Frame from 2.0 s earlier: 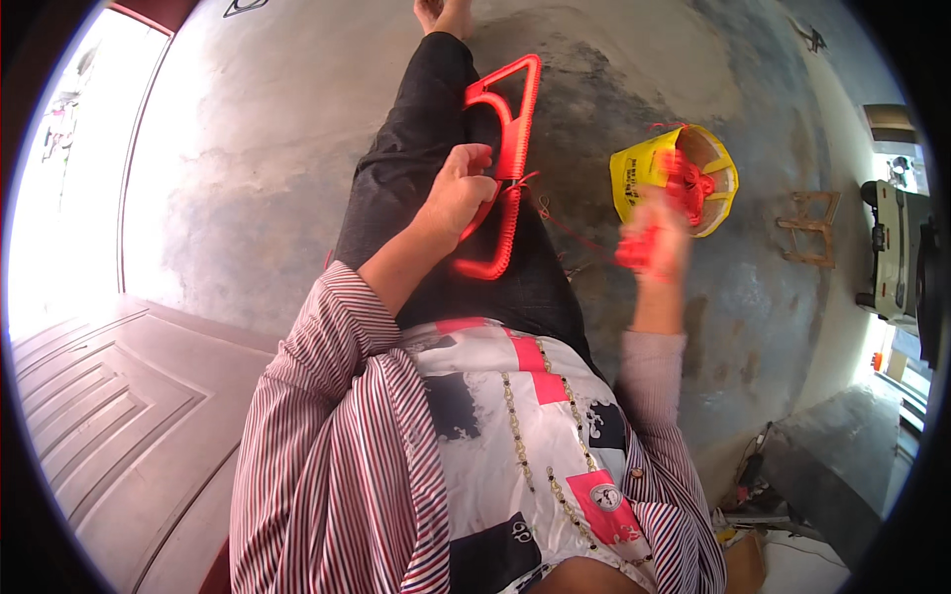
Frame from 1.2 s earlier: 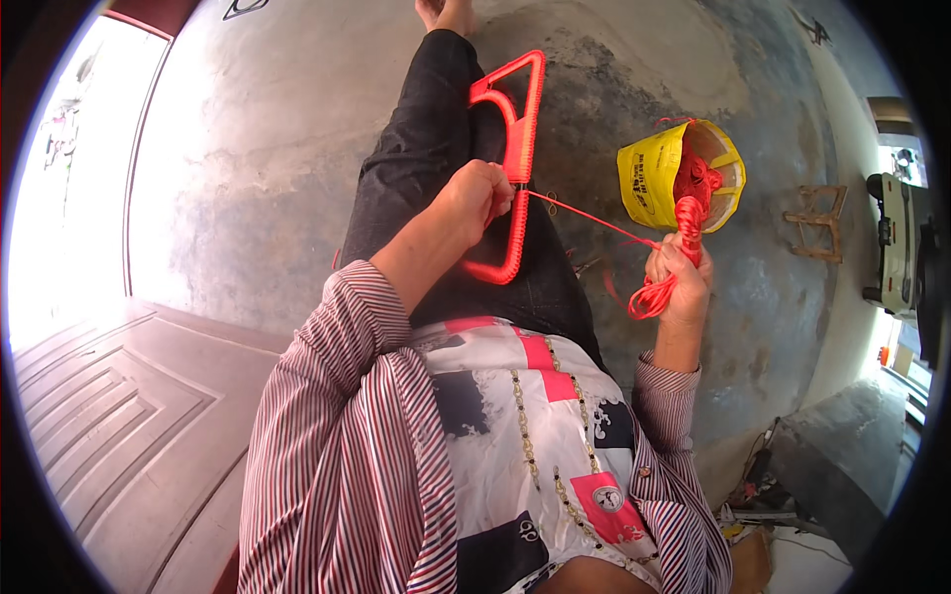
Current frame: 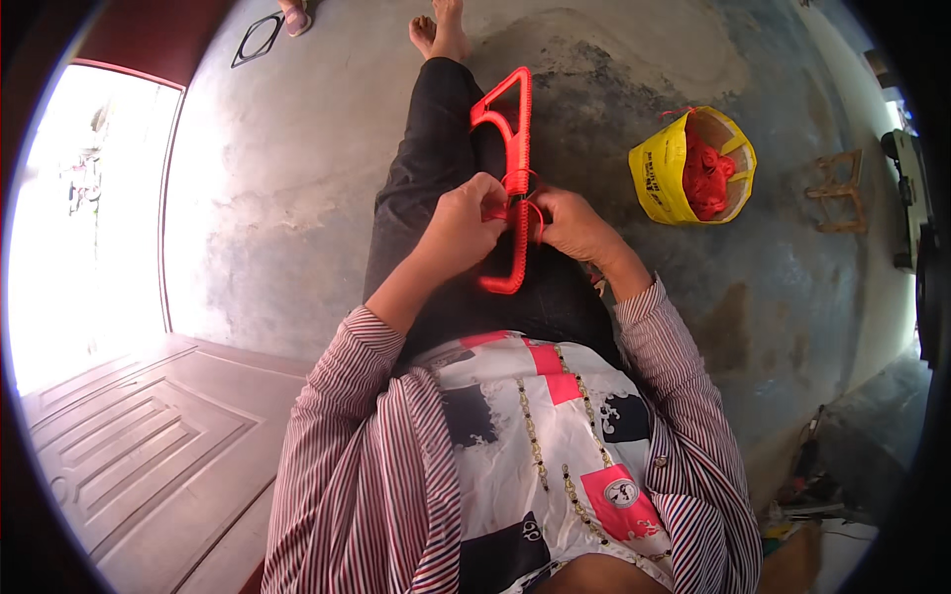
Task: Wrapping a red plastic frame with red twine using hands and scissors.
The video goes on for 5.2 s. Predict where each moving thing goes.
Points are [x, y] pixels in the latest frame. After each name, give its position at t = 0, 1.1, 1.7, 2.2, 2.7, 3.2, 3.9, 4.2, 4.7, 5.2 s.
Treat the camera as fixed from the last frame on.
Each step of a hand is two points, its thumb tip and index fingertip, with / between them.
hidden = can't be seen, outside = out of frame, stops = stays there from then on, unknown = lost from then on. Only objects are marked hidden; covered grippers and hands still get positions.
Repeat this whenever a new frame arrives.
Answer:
bundle of red twine: [508, 217] [608, 209] [627, 252] [492, 206] [777, 212] [544, 185] [584, 211] [666, 224] [635, 240] [431, 160]
left hand: [496, 226]/[503, 209] [517, 195]/[522, 187] [522, 169]/[523, 163] [468, 170]/[458, 168] [497, 209]/[496, 165] [513, 195]/[521, 186] [509, 209]/[517, 194] [510, 205]/[518, 193] [503, 195]/[503, 189] [401, 129]/[411, 101]
right hand: [527, 242]/[521, 224] [593, 188]/[596, 179] [632, 260]/[603, 221] [535, 218]/[539, 191] [785, 183]/[777, 193] [526, 185]/[538, 190] [570, 189]/[573, 199] [659, 203]/[659, 212] [636, 217]/[622, 223] [610, 205]/[560, 207]

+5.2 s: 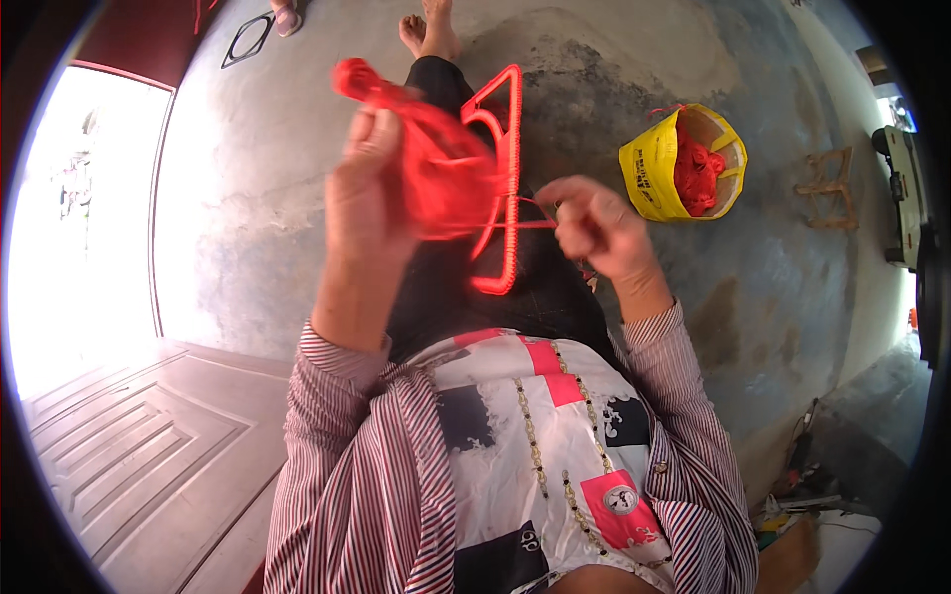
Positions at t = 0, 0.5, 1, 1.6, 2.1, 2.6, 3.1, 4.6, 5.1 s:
bundle of red twine: [423, 156] [512, 215] [726, 208] [605, 189] [660, 243] [506, 223] [720, 187] [548, 235] [475, 236]
left hand: [394, 124]/[404, 96] [491, 226]/[487, 209] [503, 202]/[507, 191] [510, 199]/[511, 190] [535, 208]/[549, 184] [493, 199]/[482, 209] [483, 190]/[486, 168] [579, 246]/[590, 239] [448, 215]/[472, 189]
right hand: [603, 200]/[552, 203] [520, 240]/[511, 222] [774, 211]/[764, 173] [635, 162]/[637, 155] [727, 286]/[702, 258] [516, 221]/[518, 203] [775, 163]/[762, 165] [591, 222]/[544, 180] [572, 190]/[562, 183]

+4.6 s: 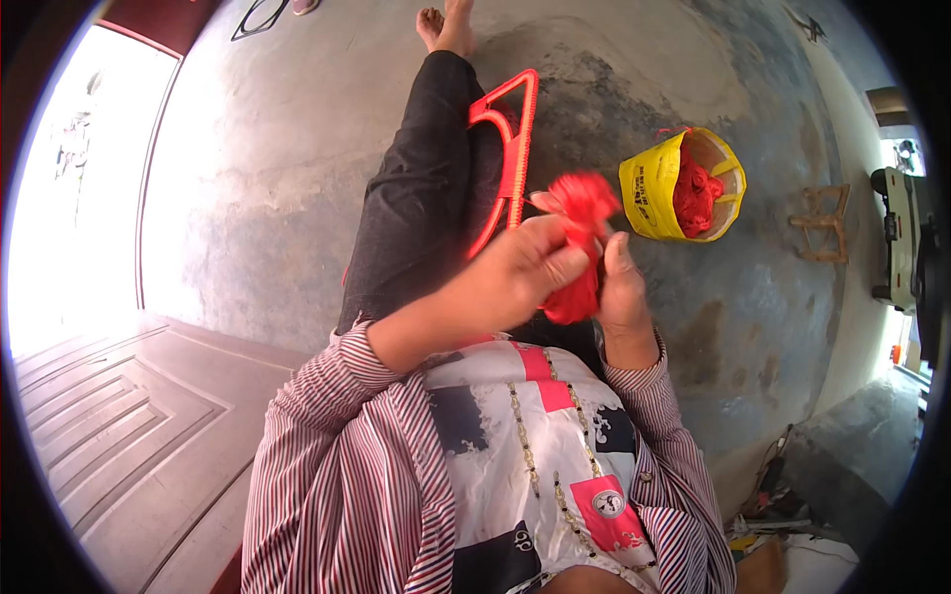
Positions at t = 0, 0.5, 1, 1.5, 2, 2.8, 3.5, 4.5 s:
red plastic frame: [510, 171] [510, 171] [508, 179] [511, 179] [511, 177] [497, 174] [602, 127] [347, 247]
bundle of red twine: [576, 245] [469, 237] [517, 222] [731, 239] [601, 216] [646, 246] [551, 218] [551, 218]
left hand: [585, 257]/[594, 251] [452, 212]/[479, 189] [486, 228]/[484, 211] [503, 204]/[508, 190] [506, 201]/[510, 191] [499, 203]/[503, 200] [586, 278]/[590, 211] [470, 257]/[470, 262]
right hand: [600, 234]/[555, 187] [576, 200]/[566, 192] [529, 236]/[531, 220] [757, 214]/[736, 174] [585, 196]/[587, 186] [668, 210]/[656, 208] [549, 285]/[546, 290] [554, 291]/[559, 286]

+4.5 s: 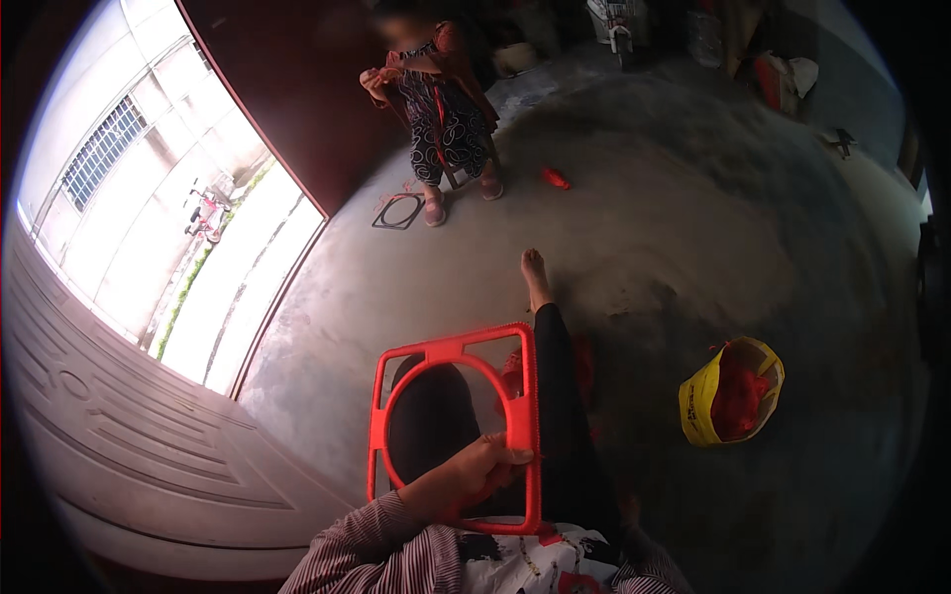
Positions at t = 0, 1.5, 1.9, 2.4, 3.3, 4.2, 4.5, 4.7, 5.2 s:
red plastic frame: [453, 431] [468, 418] [476, 419] [486, 424] [508, 424] [466, 397] [458, 397] [448, 394] [452, 408]
bundle of red twine: [610, 432] [610, 432] [610, 432] [610, 432] [608, 452] hidden hidden hidden hidden
red-handled scissors: hidden [562, 455] [557, 458] [646, 458] [638, 471] stops
left hand: [530, 451]/[530, 455] [519, 426]/[539, 417] [542, 444]/[548, 439] [530, 458]/[534, 456] [533, 445]/[534, 455] [533, 464]/[530, 458] [528, 471]/[528, 460] [532, 468]/[535, 455] [554, 467]/[553, 459]
right hand: [612, 494]/[619, 491] [566, 481]/[555, 464] [530, 483]/[559, 455] [642, 457]/[649, 472] [599, 468]/[608, 439] [570, 405]/[560, 405] [555, 416]/[553, 422] [548, 423]/[543, 418] [568, 339]/[559, 331]

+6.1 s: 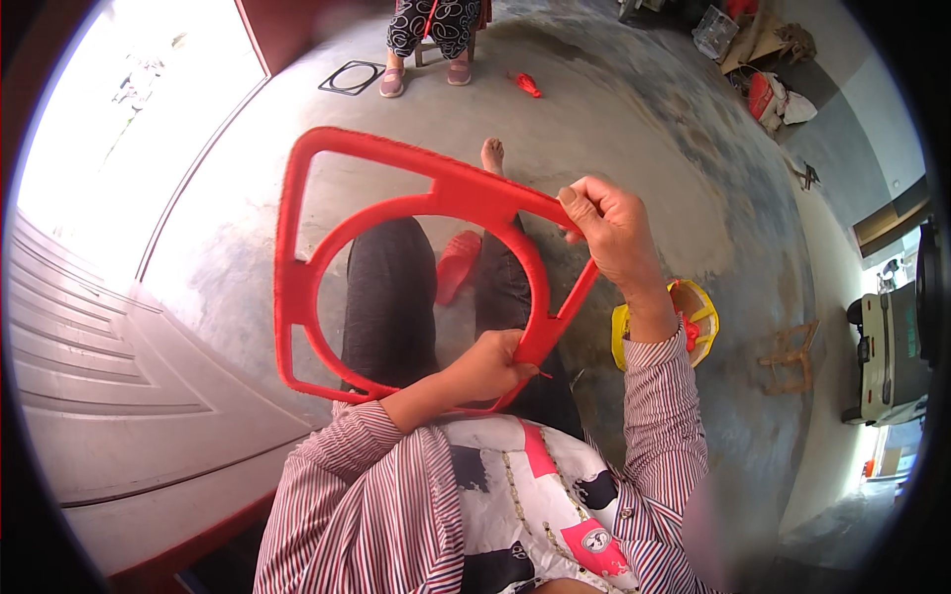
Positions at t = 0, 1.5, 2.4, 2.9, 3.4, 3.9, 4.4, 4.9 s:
red plastic frame: [423, 282] [434, 282] [436, 279] [437, 272] [426, 263] [470, 272] [475, 280] [476, 281]
left hand: [532, 370]/[540, 354] [532, 373]/[534, 361] [468, 233]/[480, 234] [460, 191]/[474, 201] [487, 188]/[486, 210] [477, 224]/[474, 228] [397, 158]/[395, 186] [461, 172]/[444, 182]
right hand: [565, 190]/[564, 211] [524, 233]/[517, 216] [529, 213]/[524, 212] [533, 215]/[531, 210] [563, 178]/[544, 206] [593, 174]/[573, 201] [608, 188]/[587, 212] [608, 186]/[585, 210]

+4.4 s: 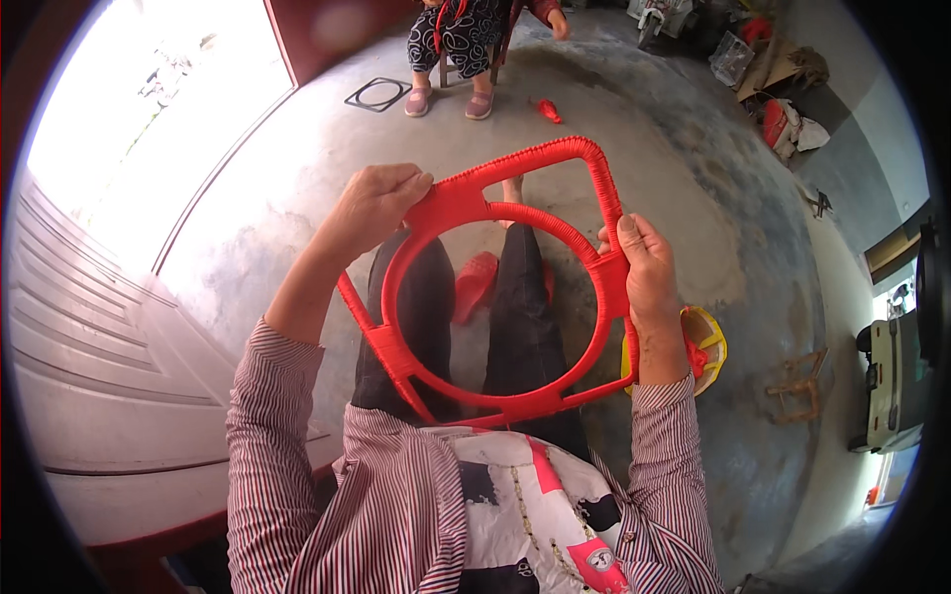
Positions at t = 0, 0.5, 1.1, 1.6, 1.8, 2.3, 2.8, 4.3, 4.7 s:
red plastic frame: [495, 297] [495, 298] [494, 297] [495, 301] [498, 300] [512, 306] [521, 310] [511, 317] [481, 332]
left hand: [426, 176]/[422, 203] [487, 193]/[469, 201] [445, 197]/[446, 214] [432, 190]/[438, 217] [437, 199]/[440, 207] [410, 274]/[434, 263] [428, 297]/[445, 294] [403, 301]/[415, 304] [361, 286]/[374, 295]
right hand: [624, 214]/[603, 237] [624, 212]/[602, 234] [629, 224]/[609, 240] [613, 230]/[597, 242] [613, 232]/[600, 242] [628, 256]/[614, 265] [633, 270]/[620, 277] [607, 339]/[594, 337] [565, 352]/[550, 347]

